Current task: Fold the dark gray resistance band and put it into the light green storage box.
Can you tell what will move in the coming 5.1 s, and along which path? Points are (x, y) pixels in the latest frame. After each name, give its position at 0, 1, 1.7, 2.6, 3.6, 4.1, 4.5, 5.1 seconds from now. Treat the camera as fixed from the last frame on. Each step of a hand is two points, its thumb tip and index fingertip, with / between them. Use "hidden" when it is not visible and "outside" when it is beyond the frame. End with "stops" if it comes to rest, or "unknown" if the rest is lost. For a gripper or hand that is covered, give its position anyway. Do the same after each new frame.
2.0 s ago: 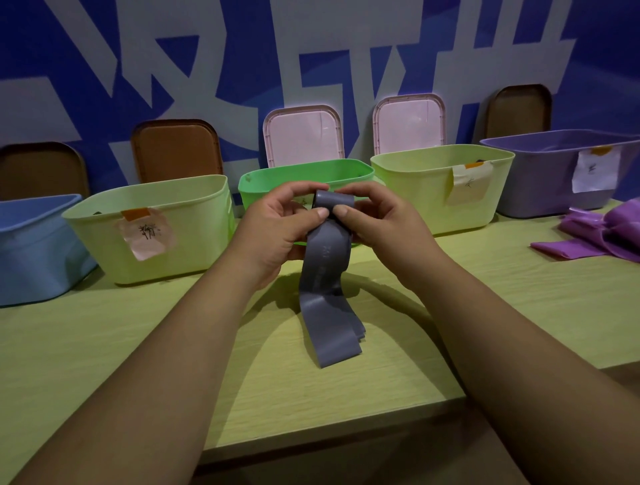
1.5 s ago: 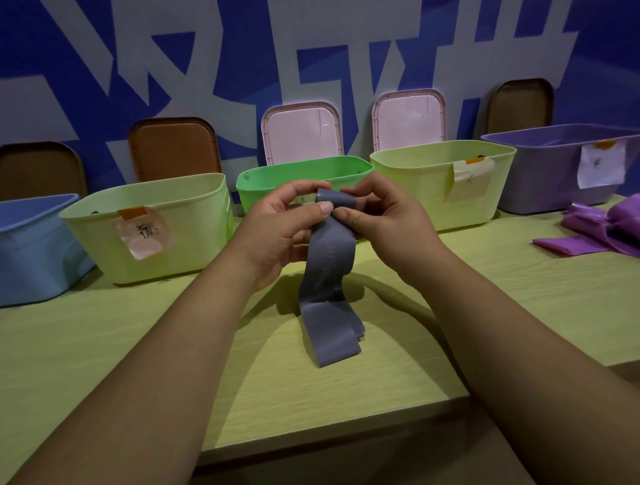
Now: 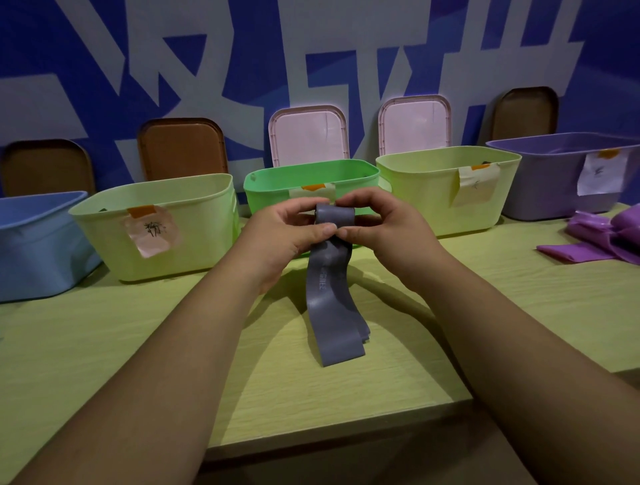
dark gray resistance band: (330, 278) (337, 256) (353, 236) (349, 237) (354, 229) (352, 251) (349, 248) (347, 252)
left hand: (331, 233)/(329, 204) (336, 224)/(338, 217) (361, 242)/(346, 214) (347, 226)/(344, 225) (354, 232)/(347, 241) (362, 236)/(354, 257) (350, 215)/(345, 240) (346, 226)/(337, 189)
right hand: (343, 236)/(341, 207) (359, 199)/(349, 207) (376, 190)/(368, 196) (378, 190)/(368, 193) (391, 179)/(375, 182) (374, 192)/(369, 196) (374, 192)/(363, 196) (365, 192)/(353, 207)

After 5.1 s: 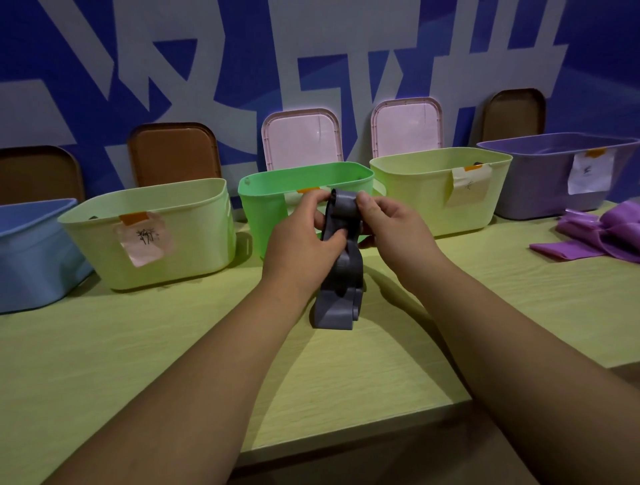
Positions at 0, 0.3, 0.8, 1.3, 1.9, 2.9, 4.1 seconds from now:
dark gray resistance band: (344, 255) (342, 258) (343, 254) (340, 254) (342, 253) (340, 231) (333, 224)
left hand: (343, 229)/(333, 192) (340, 228)/(328, 194) (337, 221)/(329, 199) (332, 219)/(326, 196) (336, 219)/(333, 213) (333, 217)/(331, 212) (325, 234)/(321, 211)
right hand: (361, 194)/(349, 209) (353, 202)/(342, 209) (353, 204)/(351, 193) (349, 220)/(349, 193) (353, 215)/(351, 197) (354, 220)/(350, 195) (347, 230)/(346, 198)

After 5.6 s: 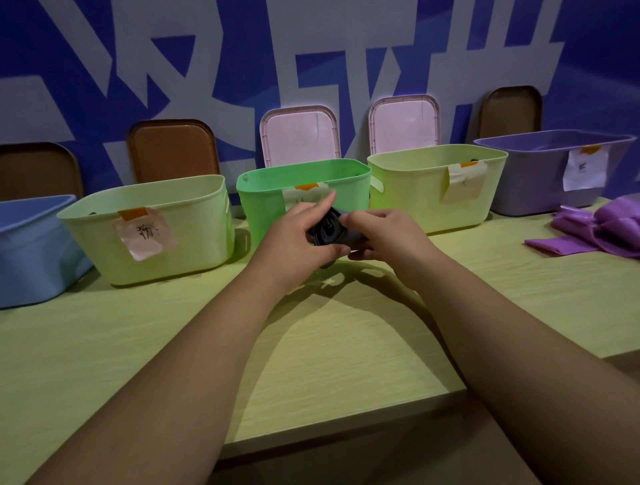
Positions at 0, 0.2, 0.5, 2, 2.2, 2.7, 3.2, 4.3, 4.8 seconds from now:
dark gray resistance band: (333, 229) (331, 227) (332, 227) (335, 249) (335, 251) (340, 253) (379, 201) (395, 79) (470, 92)
left hand: (344, 249)/(330, 187) (346, 247)/(330, 188) (350, 246)/(335, 198) (329, 239)/(331, 233) (325, 240)/(330, 239) (330, 251)/(333, 251) (373, 197)/(360, 209) (394, 81)/(391, 107) (473, 99)/(463, 116)
right hand: (344, 220)/(340, 226) (341, 217)/(338, 225) (342, 218)/(343, 226) (343, 227)/(342, 226) (342, 227)/(342, 233) (345, 239)/(346, 247) (393, 197)/(388, 215) (411, 80)/(415, 96) (488, 88)/(483, 100)

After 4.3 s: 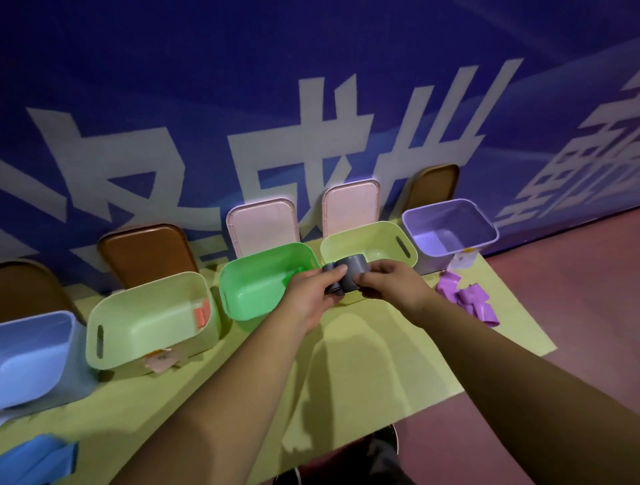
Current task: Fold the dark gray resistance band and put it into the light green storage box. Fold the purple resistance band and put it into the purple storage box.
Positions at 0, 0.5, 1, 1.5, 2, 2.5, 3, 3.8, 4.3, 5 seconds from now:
dark gray resistance band: (346, 273) (398, 239) (381, 248) (383, 255) (369, 258) (379, 250) (379, 254) stops
purple resistance band: (455, 295) (455, 295) (455, 295) (455, 295) (455, 295) (455, 295) (455, 295) (455, 295) (455, 295) (440, 310)
left hand: (346, 273)/(342, 273) (400, 240)/(393, 237) (382, 245)/(375, 247) (381, 252)/(377, 253) (365, 252)/(359, 257) (374, 251)/(371, 253) (374, 255)/(375, 258) (363, 251)/(356, 258) (374, 253)/(378, 256) (437, 317)/(430, 301)
right hand: (357, 279)/(359, 277) (410, 242)/(406, 241) (416, 238)/(410, 233) (416, 242)/(408, 234) (416, 242)/(406, 232) (397, 247)/(390, 249) (387, 259)/(379, 256) (400, 243)/(402, 245) (421, 254)/(413, 257) (459, 316)/(466, 299)

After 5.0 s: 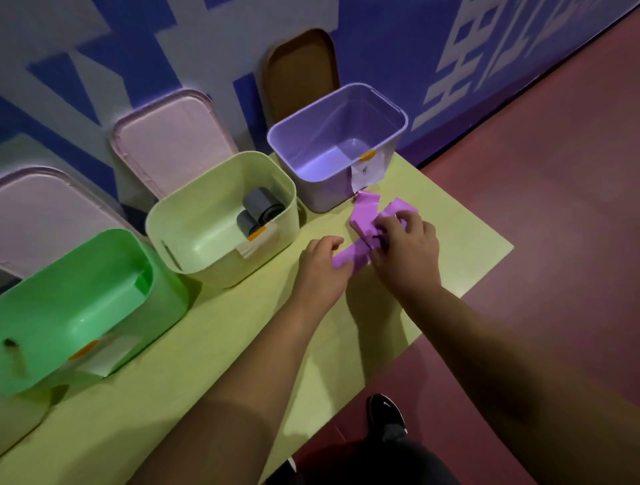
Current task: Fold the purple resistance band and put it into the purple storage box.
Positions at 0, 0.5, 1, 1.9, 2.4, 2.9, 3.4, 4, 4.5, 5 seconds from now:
purple resistance band: (355, 254) (357, 252) (328, 287) (143, 364) (147, 370) (144, 375) (146, 373) (118, 375) (155, 368) (150, 376)
purple resistance band: hidden hidden hidden (233, 427) (226, 442) (226, 448) (225, 462) (198, 477) outside outside
left hand: (350, 266)/(341, 246) (363, 267)/(350, 243) (332, 301)/(324, 299) (143, 393)/(134, 364) (151, 404)/(143, 365) (144, 403)/(144, 376) (147, 404)/(137, 366) (99, 434)/(78, 383) (146, 397)/(160, 367) (138, 412)/(149, 394)
right hand: (379, 254)/(384, 228) (383, 240)/(378, 231) (353, 284)/(341, 271) (155, 363)/(159, 369) (149, 380)/(135, 371) (155, 376)/(159, 379) (167, 370)/(167, 372) (160, 371)/(163, 376) (159, 373)/(162, 378) (174, 354)/(176, 355)

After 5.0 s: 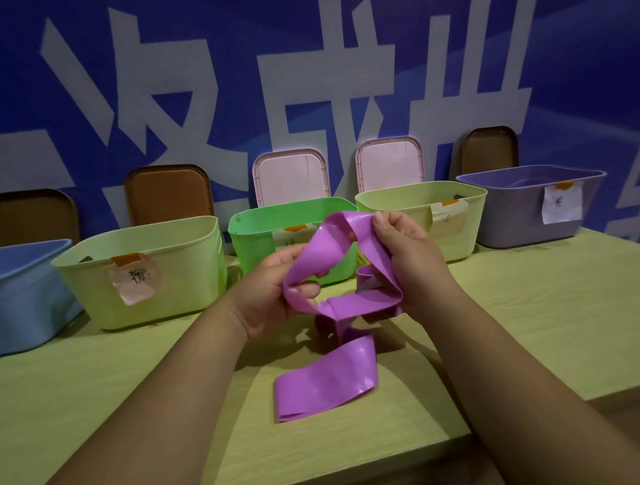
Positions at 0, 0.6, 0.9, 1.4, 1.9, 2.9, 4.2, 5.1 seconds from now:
purple resistance band: (335, 248) (317, 265) (313, 289) (323, 267) (281, 232) (233, 206) (423, 328) (390, 369)
purple resistance band: (332, 377) (355, 398) (355, 398) (355, 398) (355, 398) (355, 398) (342, 397) (322, 386)
purple resistance band: (372, 280) (377, 279) (379, 300) (375, 300) (383, 306) (405, 324) (405, 324) hidden
left hand: (318, 263)/(331, 257) (272, 242)/(294, 253) (294, 285)/(283, 312) (295, 240)/(303, 253) (254, 170)/(259, 169) outside (343, 333)/(339, 318) (323, 311)/(337, 300)
right hand: (373, 219)/(369, 230) (381, 229)/(381, 232) (374, 235)/(373, 237) (340, 236)/(338, 240) (274, 170)/(286, 177) (229, 87)/(217, 115) (395, 256)/(377, 238) (369, 265)/(357, 269)

